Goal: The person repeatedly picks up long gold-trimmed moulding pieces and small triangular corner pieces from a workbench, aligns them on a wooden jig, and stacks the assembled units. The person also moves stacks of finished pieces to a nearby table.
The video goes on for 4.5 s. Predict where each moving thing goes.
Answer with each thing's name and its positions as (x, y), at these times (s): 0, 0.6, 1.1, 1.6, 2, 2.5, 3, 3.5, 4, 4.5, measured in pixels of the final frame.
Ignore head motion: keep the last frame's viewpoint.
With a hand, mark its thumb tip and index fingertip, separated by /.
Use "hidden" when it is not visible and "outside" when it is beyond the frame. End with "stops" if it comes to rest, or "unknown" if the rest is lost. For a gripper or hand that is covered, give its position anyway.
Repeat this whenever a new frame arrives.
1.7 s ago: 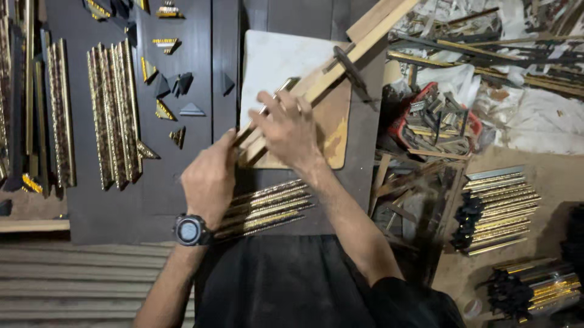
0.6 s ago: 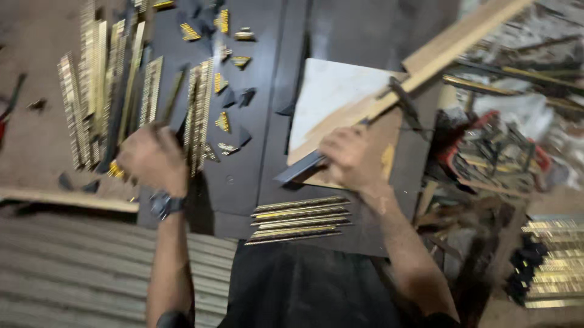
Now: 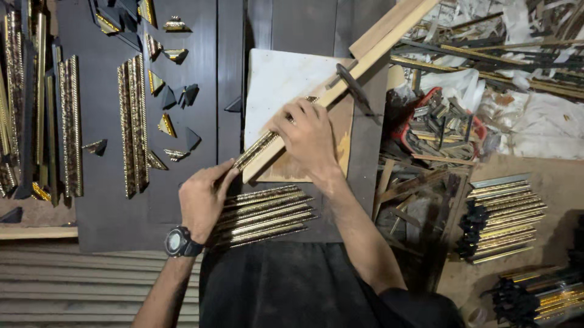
gold-trimmed moulding strip: (269, 138) (281, 75) (260, 187) (248, 189) (248, 189) (248, 189) (248, 189) (248, 189) (248, 189) hidden
gold-trimmed moulding strip: (127, 128) (136, 125) (117, 114) (265, 132) (283, 80) (278, 151) (257, 198) (257, 198) hidden hidden
gold-trimmed moulding strip: (140, 123) (140, 123) (140, 123) (140, 123) (140, 123) (113, 119) (253, 130) (266, 92) (251, 153) hidden
left hand: (240, 164)/(234, 153) (150, 143)/(128, 136) (133, 159)/(122, 153) (234, 157)/(228, 151) (205, 147)/(197, 141) (116, 148)/(112, 146) (223, 171)/(220, 156) (200, 154)/(194, 159) (173, 173)/(165, 176) (321, 207)/(311, 195)
right hand: (273, 130)/(273, 119) (294, 102)/(280, 85) (281, 176)/(272, 171) (270, 128)/(273, 113) (286, 96)/(276, 79) (285, 146)/(277, 138) (259, 137)/(258, 126) (273, 122)/(269, 93) (268, 135)/(269, 104) (304, 241)/(328, 214)

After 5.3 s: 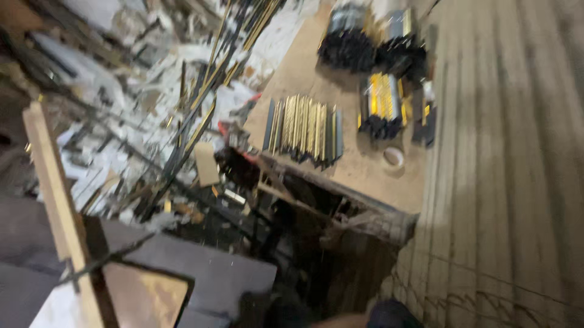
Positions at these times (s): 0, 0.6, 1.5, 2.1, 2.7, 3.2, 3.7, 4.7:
stack of short gold moulding strips: hidden (267, 224) (344, 116) hidden hidden hidden hidden hidden
left hand: (210, 290)/(182, 290) outside/(211, 318) (247, 304)/(218, 302) outside outside outside outside outside
right hand: outside/(199, 286) (256, 247)/(265, 208) (333, 112)/(355, 104) (178, 245)/(179, 234) (114, 226)/(121, 218) unknown

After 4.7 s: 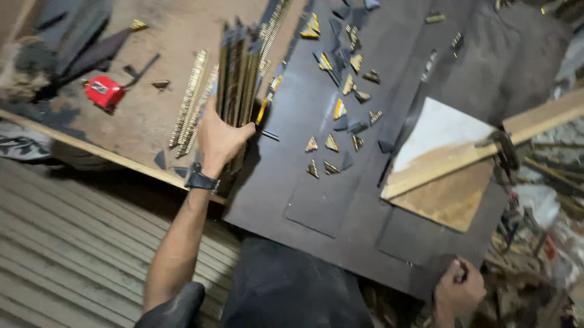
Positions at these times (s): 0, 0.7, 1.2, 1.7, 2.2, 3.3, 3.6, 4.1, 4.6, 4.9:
bundle of long gold and black moulding strips: (235, 96) (252, 91) (276, 123) stops
gold-trimmed moulding strip: hidden hidden (328, 166) (346, 49) (361, 127) (428, 188) (424, 192) (415, 190) (463, 133) (417, 182)
gold-trimmed moulding strip: hidden hidden hidden hidden hidden hidden hidden (400, 131) (400, 131) (356, 128)
left hand: (249, 125)/(225, 102) (255, 118)/(234, 99) (307, 152)/(313, 148) (336, 55)/(329, 46) (320, 138)/(321, 127) (391, 204)/(393, 192) (374, 205)/(379, 193) (367, 205)/(366, 199) (315, 158)/(305, 139) (298, 159)/(287, 152)
right hand: (456, 263)/(459, 265) (449, 268)/(453, 265) (449, 269)/(452, 265) (452, 270)/(456, 267) (470, 275)/(471, 272) (399, 204)/(409, 184) (403, 207)/(412, 186) (392, 215)/(401, 191) (447, 147)/(438, 136) (410, 204)/(416, 184)

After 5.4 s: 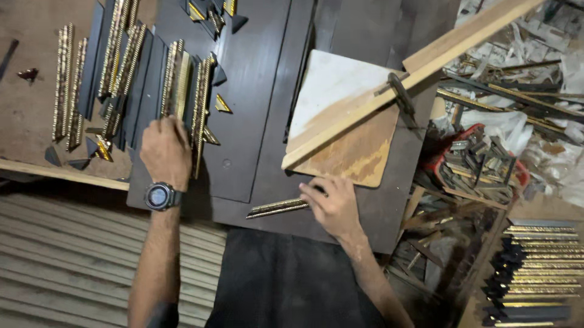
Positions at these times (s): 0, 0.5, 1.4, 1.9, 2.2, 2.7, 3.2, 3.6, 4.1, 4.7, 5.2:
gold-trimmed moulding strip: (182, 91) (323, 146) (332, 122) (279, 202) (274, 201) stops
gold-trimmed moulding strip: hidden hidden (161, 113) (212, 102) (255, 134) (291, 133) (340, 76) (320, 110) (285, 209) stops
gold-trimmed moulding strip: hidden hidden hidden hidden hidden (155, 117) (155, 117) (170, 84) (285, 169) (317, 126) (318, 117)
gold-trimmed moulding strip: hidden hidden hidden hidden hidden hidden hidden hidden (182, 114) (182, 114) (166, 101)
left hand: (178, 125)/(171, 124) (283, 175)/(284, 159) (173, 129)/(156, 126) (187, 139)/(188, 129) (248, 144)/(251, 129) (263, 155)/(260, 147) (240, 123)/(233, 134) (167, 124)/(155, 124) (275, 176)/(275, 163) (271, 159)/(266, 156) (170, 135)/(158, 130)
right hand: (303, 201)/(303, 189) (293, 149)/(302, 145) (336, 131)/(322, 119) (304, 197)/(300, 188) (296, 154)/(300, 136) (313, 132)/(304, 119) (358, 94)/(352, 81) (331, 138)/(327, 121) (303, 159)/(290, 153) (321, 144)/(302, 130) (324, 147)/(317, 131)

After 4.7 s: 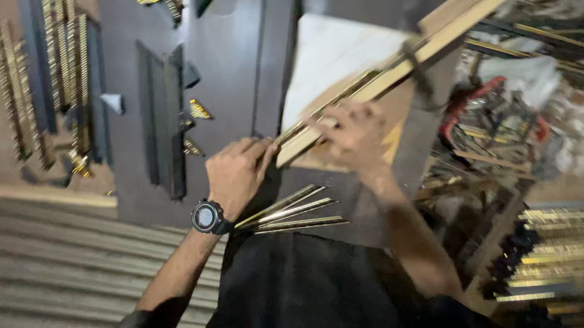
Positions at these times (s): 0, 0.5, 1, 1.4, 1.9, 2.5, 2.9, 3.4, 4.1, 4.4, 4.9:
gold-trimmed moulding strip: (324, 108) (324, 97) (284, 196) (284, 196) hidden hidden hidden hidden hidden hidden hidden
gold-trimmed moulding strip: (149, 111) (149, 87) (279, 160) (309, 109) (334, 53) (282, 191) (292, 193) hidden hidden hidden hidden
gold-trimmed moulding strip: hidden hidden hidden (157, 124) (172, 107) (157, 88) (315, 120) (314, 109) (299, 145) (289, 185) (295, 191)
gold-trimmed moulding strip: hidden hidden hidden hidden hidden (153, 120) (153, 120) (153, 120) (151, 120) (166, 106) (288, 156)
left hand: (272, 145)/(266, 142) (160, 124)/(146, 119) (260, 160)/(253, 145) (264, 141)/(258, 137) (179, 122)/(164, 116) (163, 120)/(145, 118) (283, 164)/(278, 147) (268, 145)/(261, 144) (157, 145)/(143, 138) (177, 146)/(163, 135) (257, 162)/(268, 155)
right hand: (327, 124)/(304, 110) (329, 127)/(321, 110) (284, 167)/(281, 153) (302, 126)/(306, 105) (331, 54)/(342, 55) (306, 183)/(300, 176) (274, 157)/(288, 136) (298, 150)/(295, 123) (313, 144)/(302, 132) (299, 177)/(298, 165) (306, 136)/(304, 134)

